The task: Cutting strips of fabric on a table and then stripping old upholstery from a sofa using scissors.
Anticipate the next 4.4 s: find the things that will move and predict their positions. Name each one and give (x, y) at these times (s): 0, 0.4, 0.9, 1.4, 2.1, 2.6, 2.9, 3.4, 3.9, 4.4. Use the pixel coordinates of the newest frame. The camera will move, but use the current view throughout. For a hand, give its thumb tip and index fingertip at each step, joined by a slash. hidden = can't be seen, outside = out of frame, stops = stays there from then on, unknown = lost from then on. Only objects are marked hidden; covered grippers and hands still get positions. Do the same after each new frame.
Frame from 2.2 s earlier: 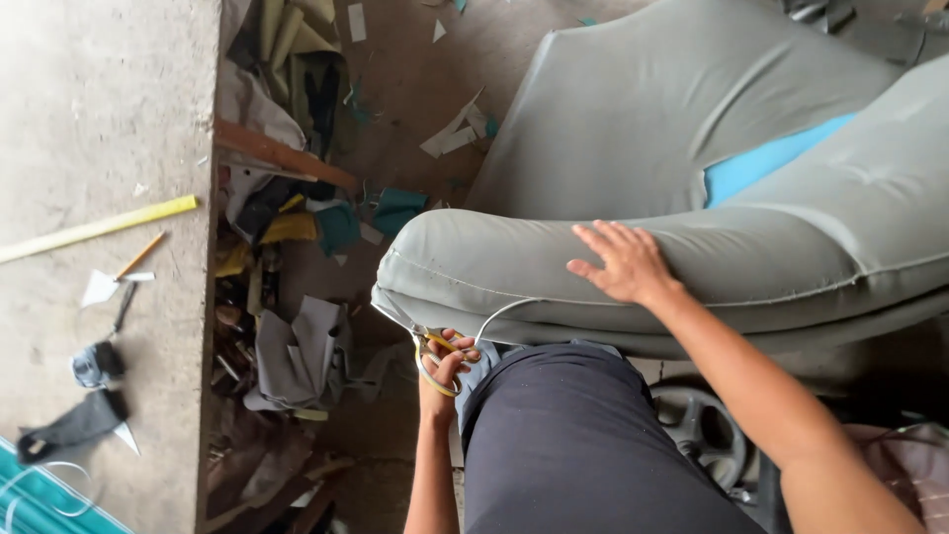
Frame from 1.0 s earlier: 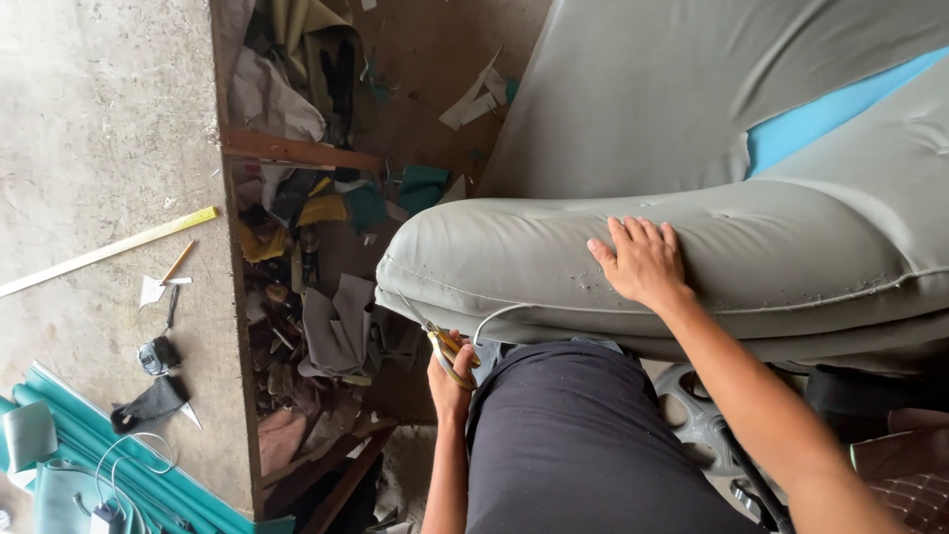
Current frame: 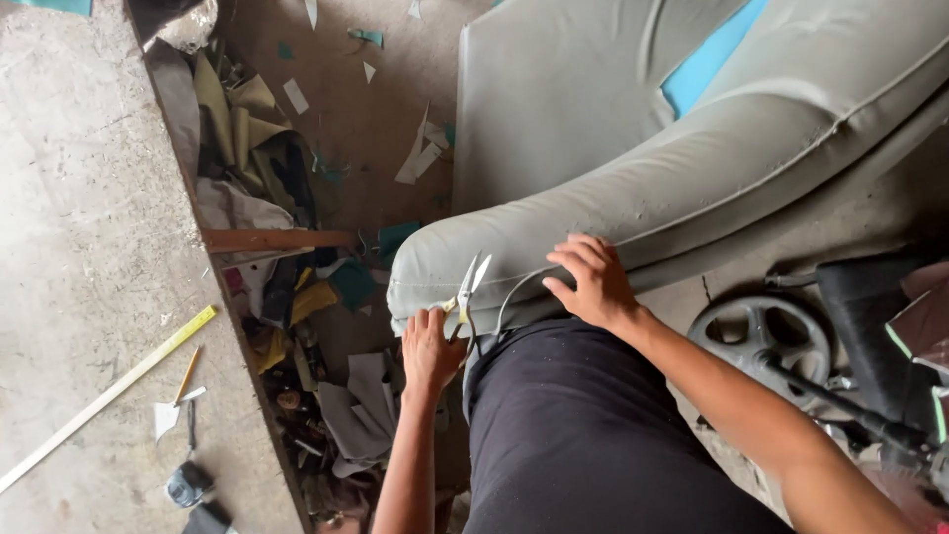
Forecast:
yellow-handled scissors: (463, 301) (472, 287) (489, 294) (512, 284) (540, 277) (571, 268) (581, 263) (602, 258) (621, 245) (658, 231)
thin gray upholstery strip: (512, 292) (511, 291) (528, 301) (525, 290) (553, 286) (576, 292) (589, 299) (622, 307) (660, 317) (726, 325)
left hand: (454, 344)/(444, 321) (435, 322)/(443, 288) (440, 325)/(463, 282) (472, 292)/(489, 266) (499, 293)/(513, 265) (534, 277)/(540, 256) (549, 275)/(552, 256) (566, 270)/(569, 249) (578, 270)/(586, 248) (621, 255)/(624, 233)
right hand: (546, 283)/(550, 259) (507, 292)/(526, 308) (516, 321)/(520, 340) (508, 316)/(522, 333) (524, 334)/(540, 344) (538, 354)/(556, 363) (543, 363)/(563, 372) (567, 388)/(592, 394) (594, 411)/(628, 417) (637, 445)/(681, 450)

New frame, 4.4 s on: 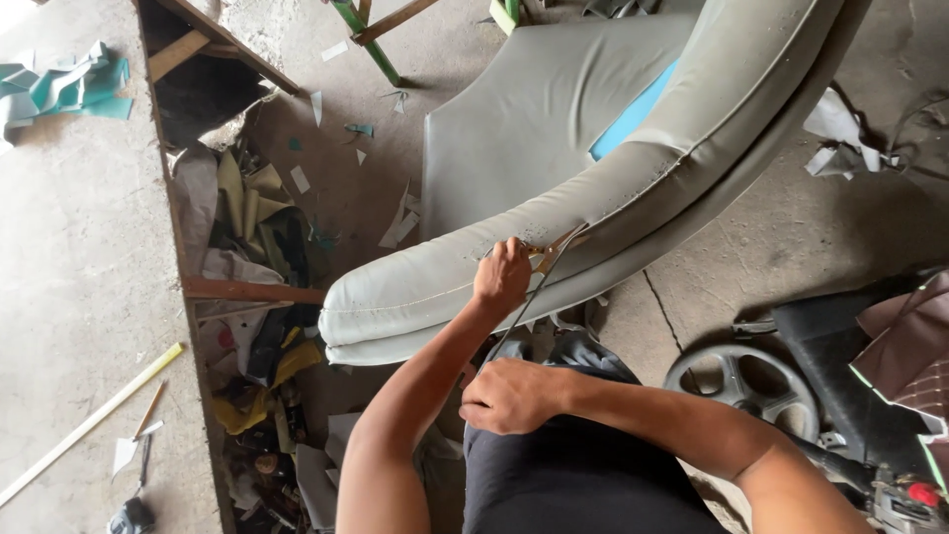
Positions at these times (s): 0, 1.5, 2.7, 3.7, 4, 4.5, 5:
yellow-handled scissors: (546, 254) (608, 213) (547, 221) (395, 262) (449, 276) (487, 261) (475, 268)
thin gray upholstery strip: (528, 298) (587, 288) (747, 235) (695, 184) stops
left hand: (516, 276)/(518, 257) (581, 239)/(581, 227) (514, 247)/(530, 218) (395, 293)/(380, 284) (421, 310)/(422, 278) (453, 283)/(458, 262) (441, 300)/(447, 271)
right hand: (462, 412)/(499, 414) (506, 473)/(537, 464) (832, 258)/(884, 287) (501, 257)/(491, 227) (523, 250)/(525, 208) stops

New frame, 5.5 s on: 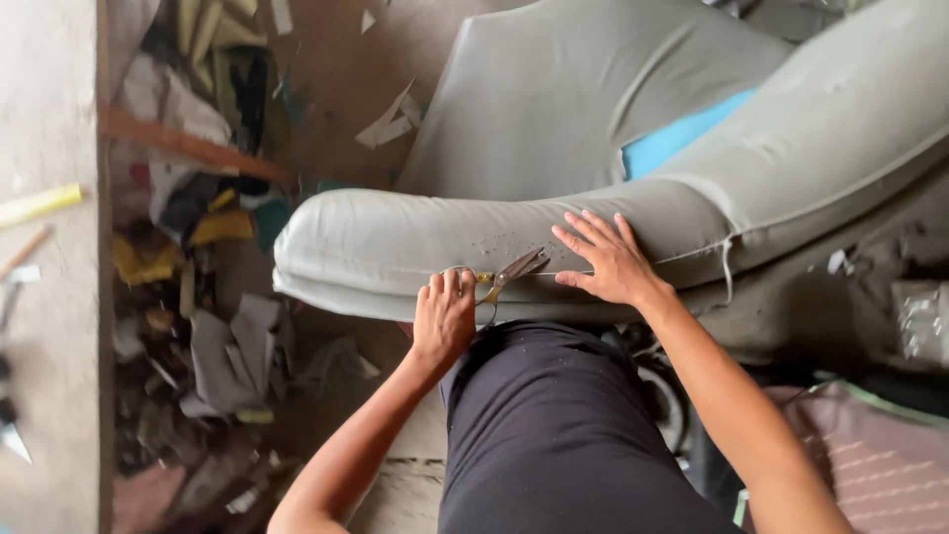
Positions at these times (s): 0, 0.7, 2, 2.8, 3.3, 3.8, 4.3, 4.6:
yellow-handled scissors: (500, 279) (526, 297) (530, 294) (513, 303) (523, 300) (665, 286) (706, 261) (705, 258)
left hand: (459, 307)/(466, 277) (518, 345)/(505, 325) (509, 336)/(497, 312) (485, 346)/(481, 318) (506, 353)/(499, 313) (630, 323)/(633, 292) (680, 279)/(672, 261) (682, 279)/(670, 267)
right hand: (556, 282)/(554, 233) (570, 281)/(563, 233) (568, 287)/(577, 223) (614, 287)/(616, 233) (728, 277)/(746, 262) (730, 270)/(722, 294) (726, 286)/(733, 306) (728, 289)/(732, 304)

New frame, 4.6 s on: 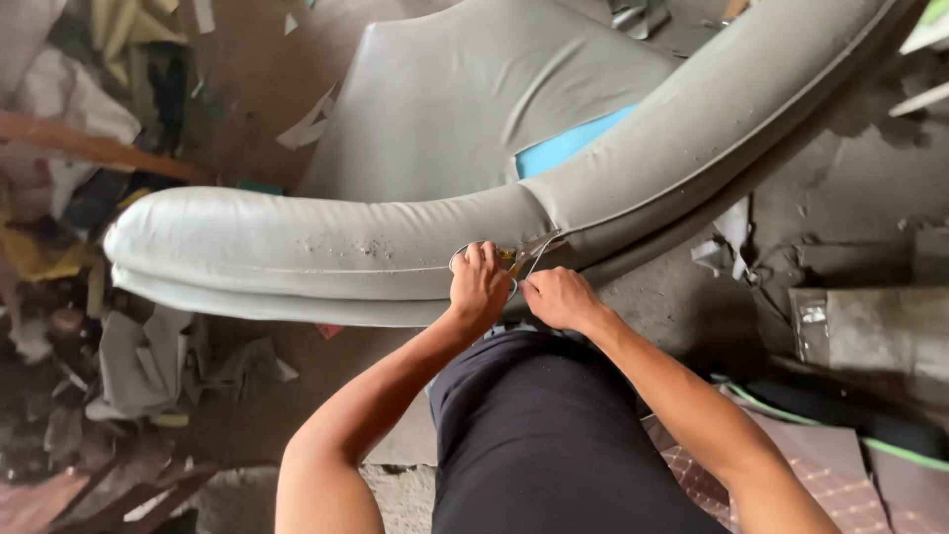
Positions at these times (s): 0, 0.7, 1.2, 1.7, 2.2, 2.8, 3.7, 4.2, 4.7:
yellow-handled scissors: (517, 258) (522, 257) (521, 255) (538, 252) (553, 246) (578, 242) (614, 221) (657, 203) (560, 237)
thin gray upholstery strip: (535, 260) (559, 254) (566, 261) (575, 262) (595, 262) (635, 261) (731, 250) (774, 252) (663, 252)
left hand: (496, 278)/(487, 266) (491, 271)/(491, 252) (485, 276)/(491, 248) (511, 265)/(512, 244) (529, 255)/(528, 238) (557, 254)/(555, 237) (594, 234)/(588, 223) (643, 218)/(634, 214) (537, 272)/(541, 243)
right hand: (524, 287)/(535, 302) (533, 285)/(554, 301) (537, 293)/(560, 310) (537, 296)/(558, 314) (543, 307)/(566, 324) (561, 322)/(589, 336) (614, 358)/(651, 356) (644, 378)/(687, 369) (729, 287)/(725, 267)

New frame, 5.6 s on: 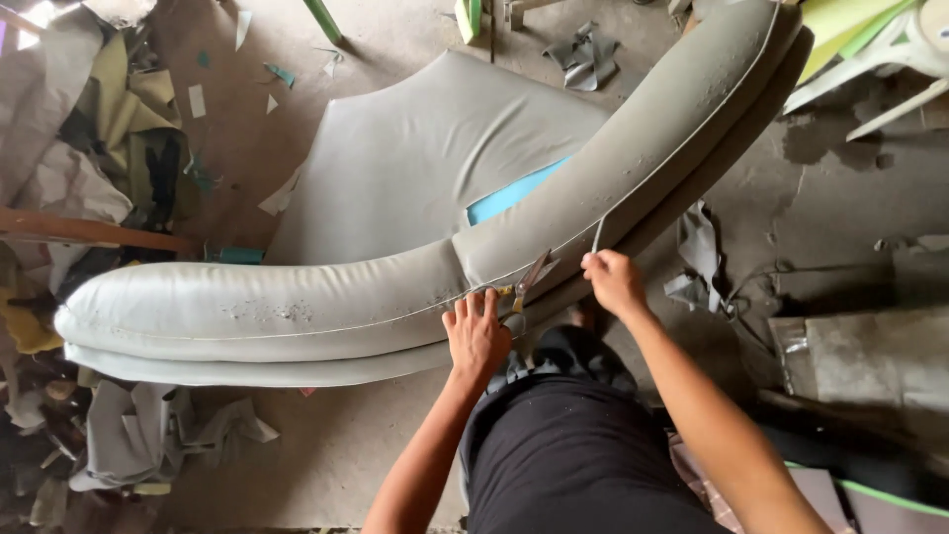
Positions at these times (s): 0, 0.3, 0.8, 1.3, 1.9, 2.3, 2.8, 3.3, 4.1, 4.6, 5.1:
yellow-handled scissors: (519, 291) (574, 248) (578, 247) (583, 238) (603, 226) (625, 205) (636, 198) (661, 173) (699, 140) (561, 258) (613, 199)
thin gray upholstery strip: (598, 237) (587, 252) (587, 248) (595, 238) (615, 233) (640, 224) (673, 205) (704, 192) (759, 158) (705, 156) (705, 156)
left hand: (497, 333)/(493, 293) (547, 290)/(545, 248) (557, 294)/(553, 246) (560, 261)/(558, 236) (580, 242)/(575, 231) (596, 226)/(592, 217) (621, 218)/(611, 210) (644, 198)/(632, 188) (693, 165)/(674, 143) (570, 291)/(558, 265) (599, 249)/(592, 205)
right hand: (586, 256)/(586, 268) (592, 288)/(599, 305) (607, 289)/(624, 299) (603, 289)/(621, 296) (607, 297)/(625, 303) (618, 293)/(645, 301) (660, 295)/(688, 294) (721, 301)/(747, 290) (829, 278)/(838, 275) (780, 144)/(762, 127) (702, 132)/(698, 85)

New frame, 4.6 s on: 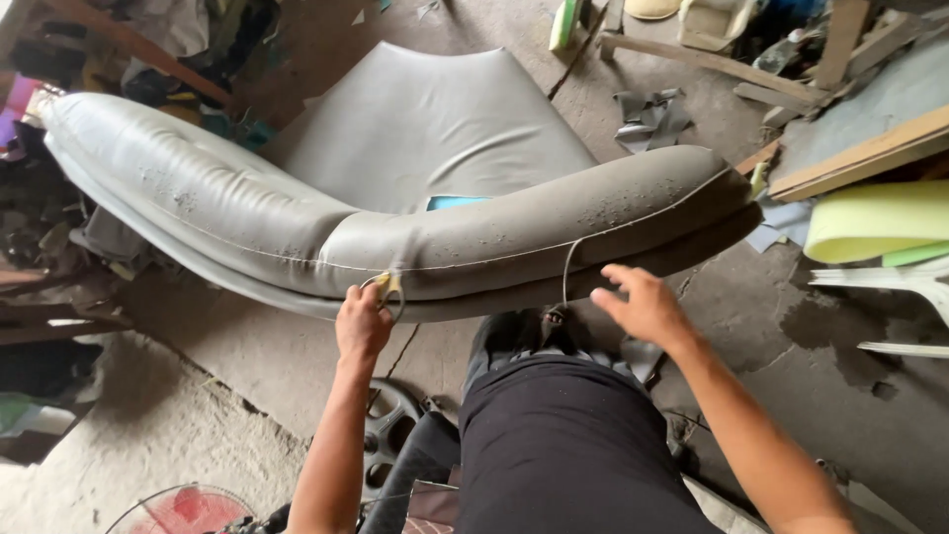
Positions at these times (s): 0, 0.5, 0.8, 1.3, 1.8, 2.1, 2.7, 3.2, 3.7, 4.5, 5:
yellow-handled scissors: (390, 282) (454, 259) (459, 260) (527, 236) (546, 237) (545, 232) (553, 239) (505, 246) (499, 275) (523, 255) (533, 258)
left hand: (381, 313)/(380, 286) (417, 293)/(426, 253) (420, 277)/(431, 255) (490, 258)/(497, 229) (507, 255)/(513, 228) (510, 249)/(517, 230) (512, 253)/(522, 232) (478, 279)/(476, 260) (480, 308)/(474, 288) (484, 277)/(492, 249) (493, 282)/(506, 243)
right hand: (595, 296)/(602, 272) (555, 245)/(581, 202) (569, 248)/(592, 203) (625, 235)/(649, 200) (633, 237)/(658, 196) (636, 238)/(659, 198) (639, 241)/(659, 201) (611, 195)/(625, 160) (602, 197)/(599, 174) (581, 283)/(592, 292) (564, 286)/(581, 306)

